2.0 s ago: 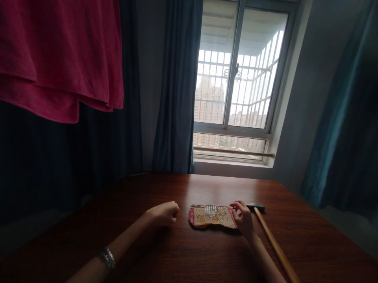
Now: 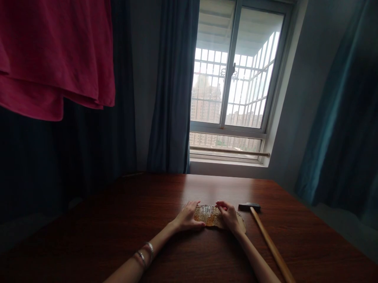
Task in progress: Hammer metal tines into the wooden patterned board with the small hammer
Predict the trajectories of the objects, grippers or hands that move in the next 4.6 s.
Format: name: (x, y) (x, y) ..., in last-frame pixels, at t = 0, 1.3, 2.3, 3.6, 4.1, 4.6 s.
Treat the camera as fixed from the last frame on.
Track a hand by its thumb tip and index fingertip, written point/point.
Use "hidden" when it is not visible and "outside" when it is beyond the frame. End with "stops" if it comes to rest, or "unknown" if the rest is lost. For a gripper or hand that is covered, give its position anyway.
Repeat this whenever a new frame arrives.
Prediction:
small hammer with wooden handle: (265, 235) (265, 235) (265, 235) hidden (266, 229) (245, 225)
left hand: (204, 227)/(202, 203) (212, 214)/(216, 205) (215, 211)/(215, 208) stops
right hand: (219, 206)/(216, 205) (219, 209)/(217, 210) (218, 210)/(214, 212) unknown

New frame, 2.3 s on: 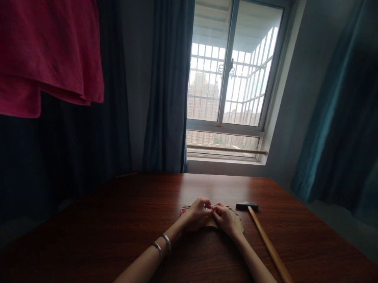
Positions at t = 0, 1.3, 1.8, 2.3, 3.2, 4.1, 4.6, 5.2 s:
small hammer with wooden handle: (263, 233) hidden (264, 230) (243, 228) (235, 229) stops

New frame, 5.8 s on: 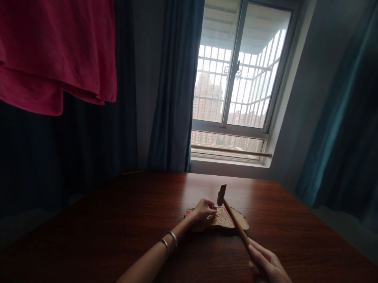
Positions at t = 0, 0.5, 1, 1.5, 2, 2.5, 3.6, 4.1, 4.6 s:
left hand: (215, 212)/(216, 211) (216, 212)/(216, 212) (216, 212)/(216, 212) (215, 214)/(216, 211) (214, 216)/(214, 212) (212, 217)/(214, 213) (213, 217)/(214, 214) (213, 217)/(213, 214) (206, 216)/(209, 205)
right hand: (248, 245)/(240, 238) (249, 245)/(241, 240) (249, 246)/(241, 239) (252, 246)/(243, 241) (250, 246)/(241, 240) (250, 247)/(242, 241) (251, 248)/(242, 244) (251, 247)/(241, 241) (258, 249)/(246, 241)

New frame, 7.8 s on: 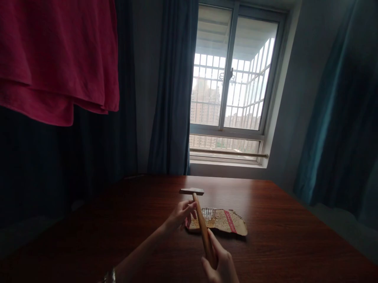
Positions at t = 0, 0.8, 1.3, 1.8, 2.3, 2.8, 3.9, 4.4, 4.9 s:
small hammer with wooden handle: (203, 227) (129, 239) (120, 241) (119, 237) (117, 234) stops
left hand: (194, 203)/(197, 206) (146, 209)/(138, 217) (140, 214)/(130, 219) unknown
right hand: (204, 258)/(208, 228) (219, 241)/(213, 235) (221, 231)/(224, 211) (218, 232)/(219, 212) (217, 229)/(218, 213) (218, 226)/(218, 212) (215, 210)/(214, 210) (216, 207)/(213, 204) (216, 211)/(219, 216)

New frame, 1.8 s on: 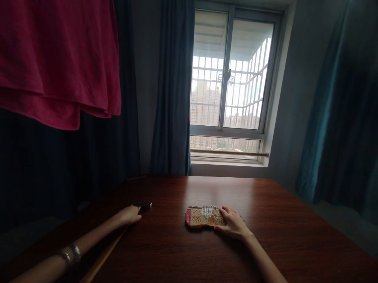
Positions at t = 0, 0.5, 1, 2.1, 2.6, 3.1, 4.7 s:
patterned board with metal tines: (214, 218) (213, 215) (213, 214) (214, 214) (214, 214) (214, 214) (233, 206)
right hand: (217, 228)/(219, 210) (217, 225)/(218, 210) (217, 222)/(218, 209) (215, 208)/(214, 208) (215, 205)/(213, 202) (216, 208)/(219, 213) (233, 198)/(233, 202)

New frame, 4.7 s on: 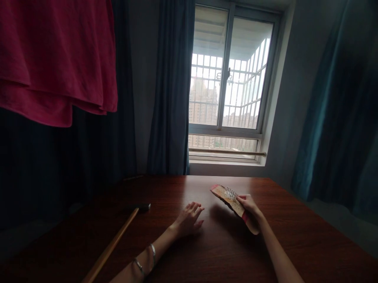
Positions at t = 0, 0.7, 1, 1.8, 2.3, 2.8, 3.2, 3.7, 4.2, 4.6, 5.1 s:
patterned board with metal tines: (234, 206) (277, 215) (276, 216) (278, 217) (277, 215) (271, 213) (232, 205) (182, 203) (175, 201) stops
left hand: (202, 221)/(205, 210) (200, 220)/(202, 213) (200, 220)/(201, 214) (200, 222)/(202, 213) (200, 222)/(202, 213) (199, 222)/(202, 213) (187, 207)/(187, 202) (178, 199)/(176, 190) (170, 198)/(167, 191) (167, 198)/(167, 194) (167, 198)/(168, 198)
right hand: (234, 197)/(234, 202) (280, 205)/(281, 207) (284, 209)/(282, 210) (246, 216)/(242, 206) (266, 214)/(293, 211) (267, 215)/(281, 208) (235, 209)/(242, 198) (188, 212)/(189, 196) (182, 210)/(182, 194) (182, 197)/(179, 195) (181, 199)/(177, 200)

